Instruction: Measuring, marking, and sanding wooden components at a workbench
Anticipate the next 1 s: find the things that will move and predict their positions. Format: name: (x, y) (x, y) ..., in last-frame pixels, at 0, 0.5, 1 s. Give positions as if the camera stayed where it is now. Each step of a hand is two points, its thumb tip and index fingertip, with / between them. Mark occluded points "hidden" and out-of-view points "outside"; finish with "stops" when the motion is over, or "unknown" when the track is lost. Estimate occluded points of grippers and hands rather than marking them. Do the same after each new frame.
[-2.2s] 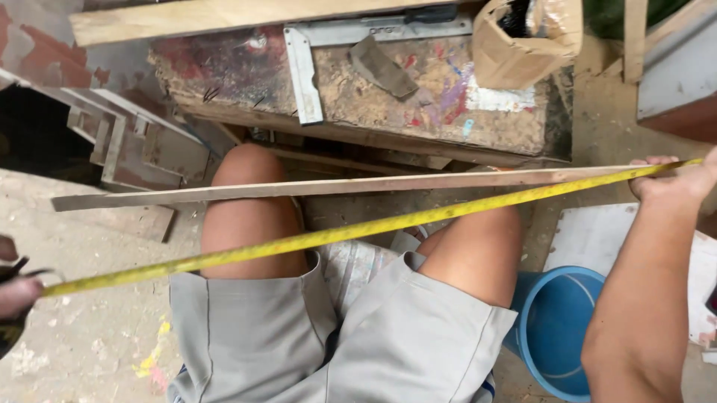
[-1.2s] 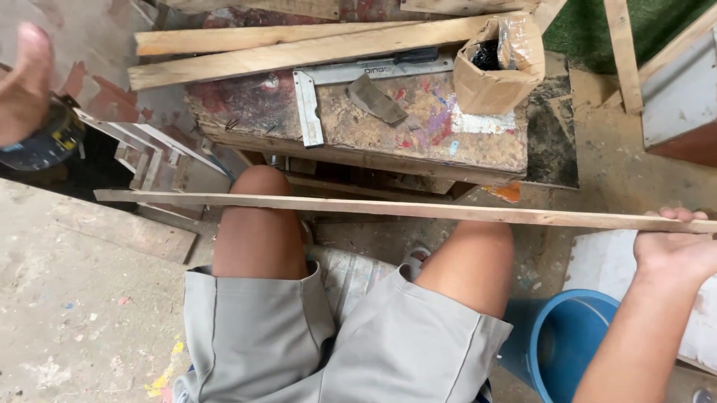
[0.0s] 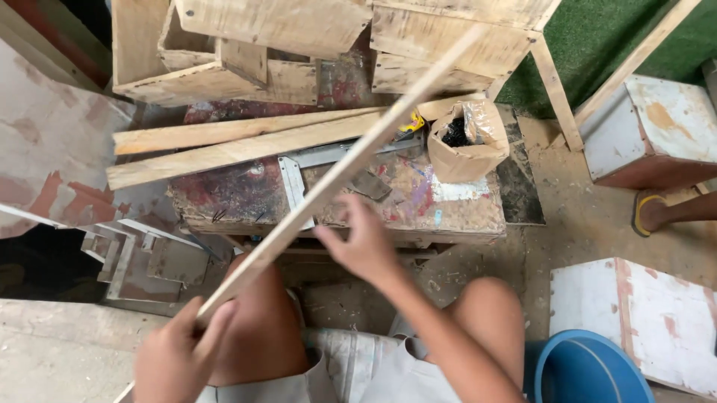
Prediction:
long thin wooden strip: (308, 207) (184, 205) (249, 209)
metal try square: (325, 156) (325, 155) (431, 255)
left hand: (236, 314)/(207, 335) (123, 350)/(119, 393) (188, 338)/(190, 360)
right hand: (320, 225)/(334, 203) (296, 204)/(316, 195) (458, 332)/(463, 292)

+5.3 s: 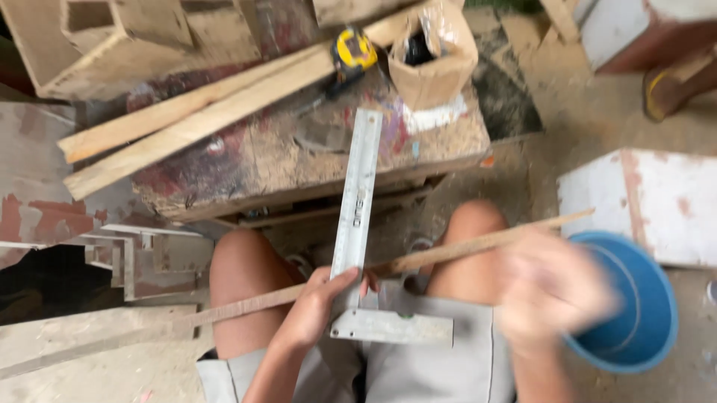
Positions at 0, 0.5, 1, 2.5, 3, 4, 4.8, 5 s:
long thin wooden strip: (280, 298) (264, 295) (259, 299) (240, 251) (248, 238) (185, 275) (272, 247) (236, 271)
metal try square: (354, 224) (319, 205) (330, 220) (205, 234) (381, 210) (290, 187) (269, 223) (291, 207)
black-handled screwdriver: (334, 90) (334, 90) hidden (417, 140) (419, 140) (424, 132) (413, 153) (418, 150)
left hand: (359, 270)/(359, 296) (329, 271)/(345, 289) (332, 286)/(322, 305) (212, 273)/(223, 300) (382, 258)/(397, 265) (268, 211)/(271, 213) (244, 258)/(243, 244) (248, 230)/(254, 252)
right hand: (607, 248)/(621, 256) (350, 122)/(345, 122) (311, 104)/(303, 99) (405, 147)/(408, 137) (401, 142)/(410, 135) (411, 139)/(413, 127) (399, 160)/(401, 148) (400, 157)/(406, 145)

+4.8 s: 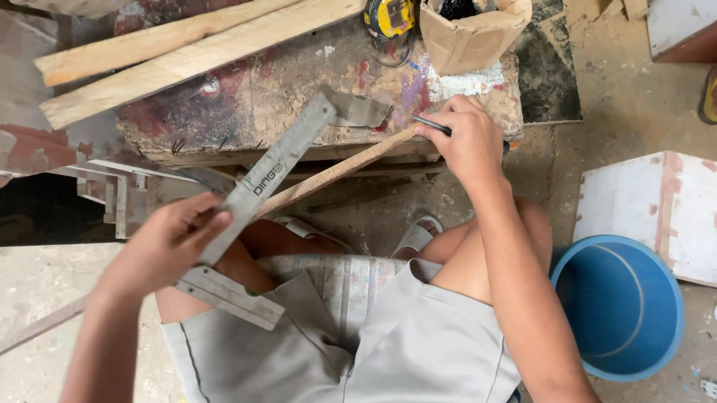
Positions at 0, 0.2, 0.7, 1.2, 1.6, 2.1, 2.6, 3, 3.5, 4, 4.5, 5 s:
long thin wooden strip: (263, 209) (221, 230) (203, 242) (221, 235) (231, 230) (239, 226) (244, 225) (246, 222) (247, 222) (245, 224) (172, 262) (185, 252)
metal try square: (260, 185) (284, 172) (337, 171) (344, 171) (349, 171) (355, 167) (359, 166) (361, 166) (362, 166) (362, 165) (355, 167) (356, 169)
black-handled screwdriver: (435, 125) (441, 123) (457, 108) (475, 102) (478, 107) (479, 109) (480, 109) (477, 108) (476, 110) (476, 111) (478, 113) (482, 115)
left hand: (227, 220)/(230, 203) (231, 193)/(237, 217) (315, 202)/(284, 185) (323, 198)/(304, 174) (330, 195)/(309, 171) (336, 191)/(314, 166) (342, 190)/(319, 163) (344, 187)/(321, 158) (347, 187)/(323, 158) (325, 179)/(319, 148) (261, 197)/(265, 197) (266, 207)/(270, 199)
right hand: (417, 131)/(422, 117) (419, 128)/(427, 115) (433, 116)/(427, 111) (446, 115)/(440, 106) (456, 112)/(448, 108) (457, 117)/(447, 111) (450, 117)/(448, 112) (444, 122)/(446, 110) (444, 125)/(447, 112) (445, 125)/(446, 112) (447, 126)/(449, 112) (450, 124)/(454, 111)

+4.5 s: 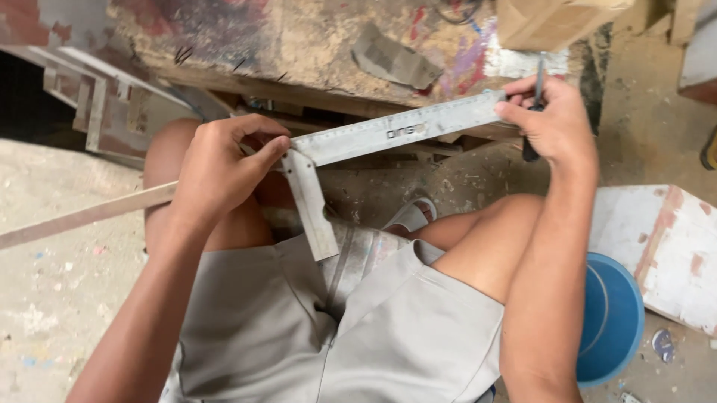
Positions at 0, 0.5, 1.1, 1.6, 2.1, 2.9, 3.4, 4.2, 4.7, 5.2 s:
long thin wooden strip: (166, 194) (181, 185) (184, 184) (180, 185) (176, 186) (169, 187) (169, 186) (175, 188) (166, 191) (173, 187)
left hand: (285, 141)/(289, 142) (290, 155)/(296, 146) (280, 151)/(298, 130) (271, 152)/(287, 140) (276, 153)/(288, 141) (277, 153)/(277, 156) (276, 150)/(279, 149) (272, 154)/(270, 158) (274, 157)/(289, 159) (275, 156)/(288, 149)

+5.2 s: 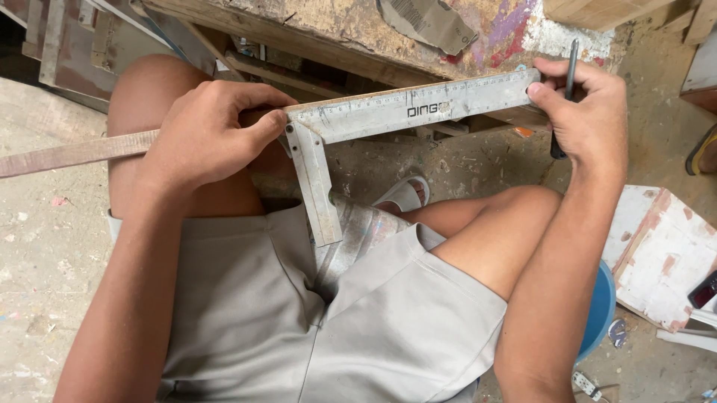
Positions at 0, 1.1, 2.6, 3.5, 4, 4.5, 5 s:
long thin wooden strip: (149, 141) (186, 136) (220, 127) (162, 146) (161, 146) (163, 149) (153, 150)
metal try square: (412, 109) (414, 105) (415, 107) (412, 110) (412, 110) (414, 114) (380, 125)
black-handled screwdriver: (568, 94) (569, 92) (572, 91) (570, 95) (568, 96) (576, 102) (406, 118)
left hand: (278, 117)/(292, 110) (315, 160)/(348, 117) unknown
right hand: (532, 85)/(536, 62) (533, 86)/(541, 64) (532, 84)/(540, 62) (531, 89)/(537, 64) (532, 90)/(539, 65) (542, 92)/(547, 65) (404, 122)/(386, 91)

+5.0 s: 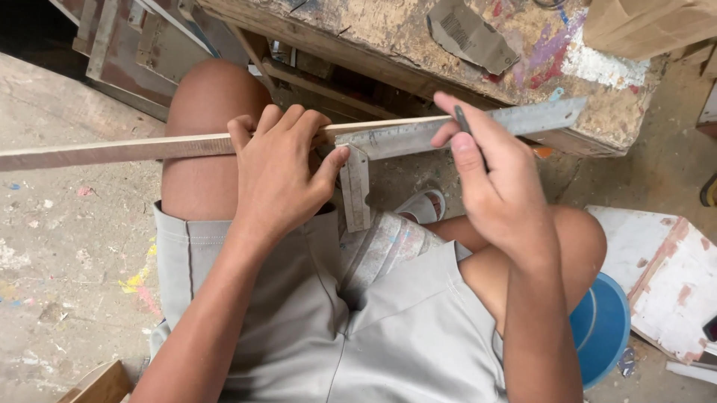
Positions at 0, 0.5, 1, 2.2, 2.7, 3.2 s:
long thin wooden strip: (218, 144) (221, 144) (222, 145) (580, 26) (544, 49) outside
metal try square: (431, 134) (421, 142) (444, 157) (526, 123) (592, 140) (557, 216)
black-handled screwdriver: (465, 129) (460, 173) (531, 201) (520, 234) hidden hidden
left hand: (346, 152)/(322, 147) (349, 156)/(323, 148) (346, 168)/(321, 155) (376, 177)/(375, 145) (303, 243)/(324, 187) (369, 209)/(370, 70)
right hand: (465, 133)/(446, 103) (483, 146)/(463, 111) (532, 142)/(534, 116) (571, 131)/(546, 143) (633, 146)/(612, 73) (602, 172)/(538, 169)

